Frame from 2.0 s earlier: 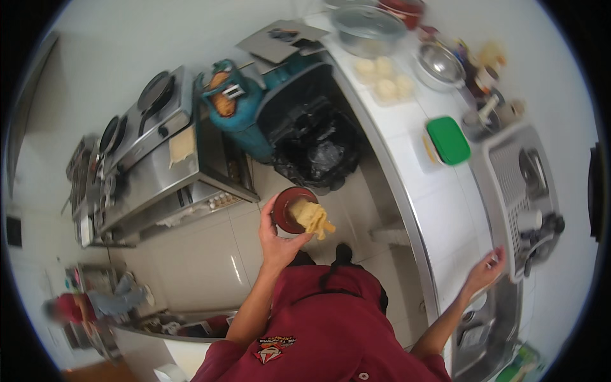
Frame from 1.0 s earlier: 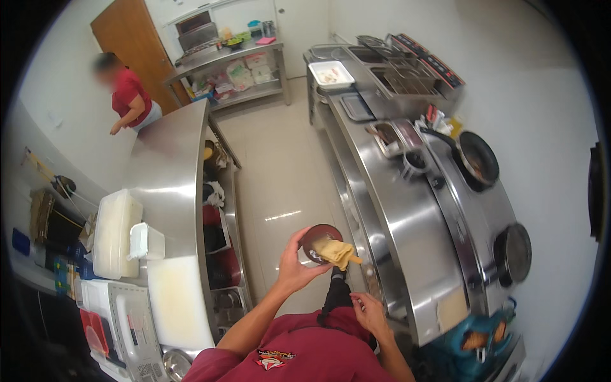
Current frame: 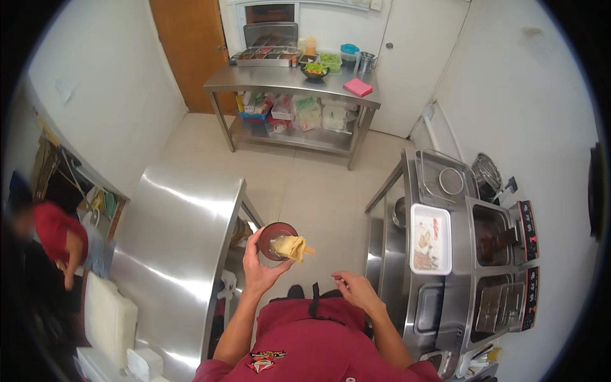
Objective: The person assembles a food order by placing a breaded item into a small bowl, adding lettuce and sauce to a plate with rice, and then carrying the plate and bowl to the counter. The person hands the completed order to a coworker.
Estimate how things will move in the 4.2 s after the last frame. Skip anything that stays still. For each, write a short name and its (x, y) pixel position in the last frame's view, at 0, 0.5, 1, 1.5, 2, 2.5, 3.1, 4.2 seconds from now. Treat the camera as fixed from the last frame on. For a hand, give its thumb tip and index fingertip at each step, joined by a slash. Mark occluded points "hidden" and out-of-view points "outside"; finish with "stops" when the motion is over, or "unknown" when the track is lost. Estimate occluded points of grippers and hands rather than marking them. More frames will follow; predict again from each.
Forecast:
dark red cup with skewered food: (280, 242) (283, 115) (279, 75) (275, 63) stops
left hand: (292, 259)/(264, 229) (289, 142)/(266, 124) (282, 96)/(264, 86) (278, 81)/(267, 72) (278, 76)/(266, 70) (257, 74)/(251, 64) (256, 55)/(252, 46) (248, 68)/(241, 60)
right hand: (338, 283)/(335, 276) (343, 171)/(340, 171) (326, 117)/(323, 118) (322, 101)/(322, 103) (340, 99)/(341, 104) (342, 98)/(343, 103) (350, 81)/(349, 87) outside

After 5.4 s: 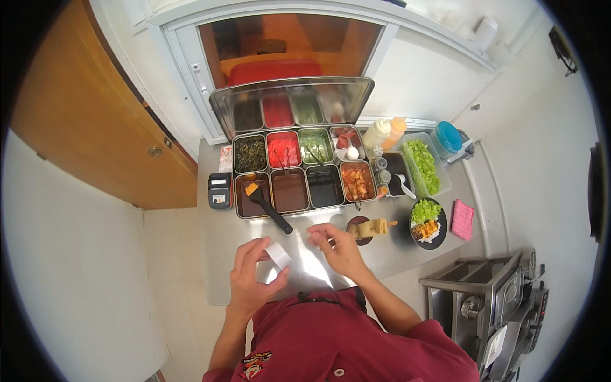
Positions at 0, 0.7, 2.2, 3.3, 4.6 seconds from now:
small white sauce cup: (278, 254) (274, 225) (354, 176) (369, 189) (254, 232)
white plastic measuring scoop: hidden hidden (455, 152) (462, 150) (330, 184)
left hand: (285, 269)/(269, 240) (275, 244)/(264, 212) (355, 188)/(351, 161) (371, 208)/(366, 177) (261, 247)/(243, 222)
right hand: (315, 234)/(311, 229) (447, 186)/(447, 180) (456, 146)/(456, 145) (470, 156)/(468, 153) (346, 194)/(345, 186)

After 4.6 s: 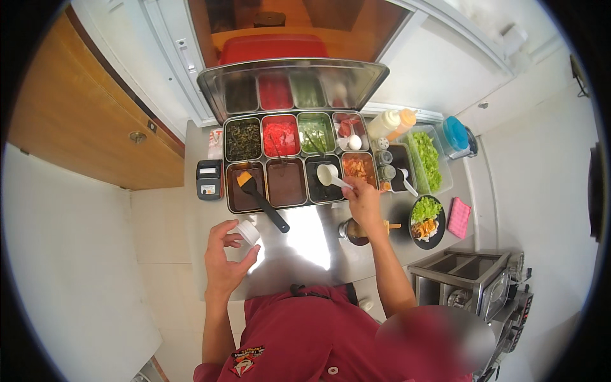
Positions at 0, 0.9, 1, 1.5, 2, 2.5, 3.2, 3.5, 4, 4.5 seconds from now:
small white sauce cup: (247, 232) (241, 234) (243, 236) (248, 242) (250, 241) (274, 212) (314, 192) (312, 190) (306, 187) (286, 191)
left hand: (256, 249)/(235, 222) (252, 250)/(230, 223) (252, 251)/(230, 226) (257, 256)/(235, 231) (259, 257)/(238, 232) (283, 228)/(266, 201) (318, 203)/(307, 176) (318, 201)/(303, 171) (312, 199)/(301, 172) (294, 202)/(281, 179)
right hand: (346, 187)/(346, 179) (345, 175)/(345, 171) (344, 180)/(343, 177) (347, 176)/(346, 174) (345, 178)/(344, 175) (350, 181)/(348, 186) (359, 194)/(357, 190) (357, 199)/(356, 192) (364, 187)/(360, 185) (345, 178)/(344, 176)

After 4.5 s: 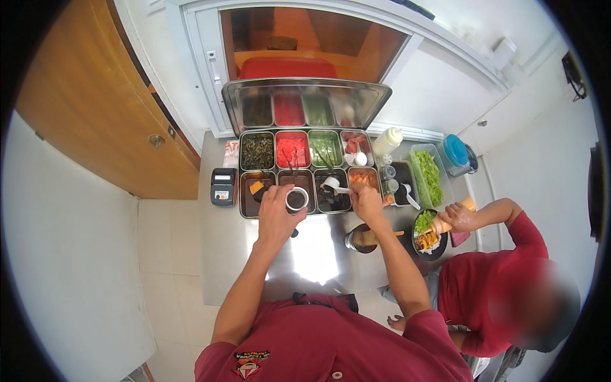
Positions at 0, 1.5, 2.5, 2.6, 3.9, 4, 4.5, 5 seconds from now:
small white sauce cup: (296, 200) (303, 207) (320, 194) (321, 193) (296, 205) (291, 205) (266, 194) (260, 178)
white plastic measuring scoop: (332, 185) (328, 200) (334, 178) (332, 181) (335, 199) stops
left hand: (303, 211)/(292, 188) (307, 218)/(299, 196) (325, 205)/(312, 172) (325, 204)/(311, 171) (300, 217)/(286, 187) (296, 217)/(281, 186) (273, 204)/(261, 181) (268, 189)/(254, 168)
right hand: (351, 192)/(350, 190) (352, 199)/(350, 200) (363, 200)/(361, 195) (362, 205)/(360, 199) (354, 207)/(358, 199) (356, 197)/(360, 188) (381, 106)/(389, 81) (386, 90)/(391, 83)

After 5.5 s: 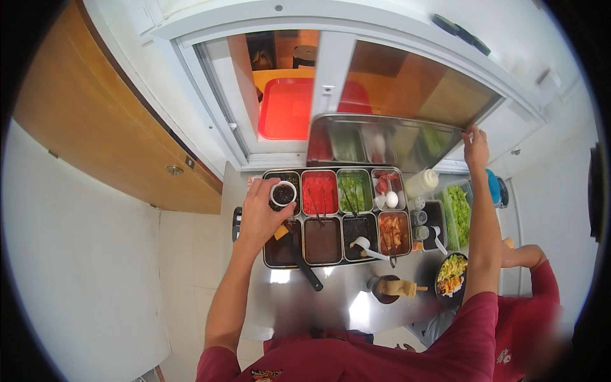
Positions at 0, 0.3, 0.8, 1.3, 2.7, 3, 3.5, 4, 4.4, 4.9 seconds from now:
dark red cup with skewered food: (387, 289) (387, 289) (387, 289) (387, 289) (372, 295) (336, 238) (305, 104) (284, 80) (282, 86) (289, 92)
small white sauce cup: (283, 195) (292, 151) (292, 119) stops
white-framed sliding window panel: (411, 98) (436, 106) (441, 110) stops
large rectangular steel lid: (384, 140) (406, 149) (411, 147) stops
left hand: (292, 204)/(279, 181) (299, 161)/(287, 140) (299, 127)/(285, 107) (300, 172)/(292, 154) (362, 303)/(355, 266) (333, 246)/(310, 206) (313, 117)/(282, 89) (293, 89)/(265, 73) (292, 98)/(260, 81) (258, 231)/(243, 211)
right hand: (465, 133)/(468, 132) (480, 140)/(484, 137) (475, 204)/(482, 192) (391, 331)/(389, 330) (374, 302)/(383, 293) (375, 303)/(383, 294) (376, 308)/(382, 299) (378, 312)/(382, 303) (379, 312)/(383, 303) (377, 307)/(382, 299)

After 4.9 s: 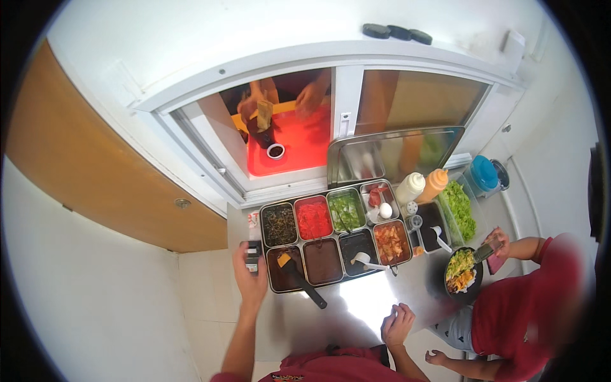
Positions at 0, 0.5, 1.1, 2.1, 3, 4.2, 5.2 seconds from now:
white-framed sliding window panel: (415, 110) (415, 110) (415, 110) (413, 110) (378, 108) (312, 112) (312, 108)
large rectangular steel lid: (393, 156) (393, 156) (393, 156) (394, 153) (369, 151) (314, 165) (310, 160)
left hand: (262, 261)/(245, 245) (293, 323)/(286, 310) (283, 316)/(278, 307) (356, 135)/(365, 124) (320, 139)/(322, 131) (235, 176)/(234, 168) (242, 216)/(241, 219)

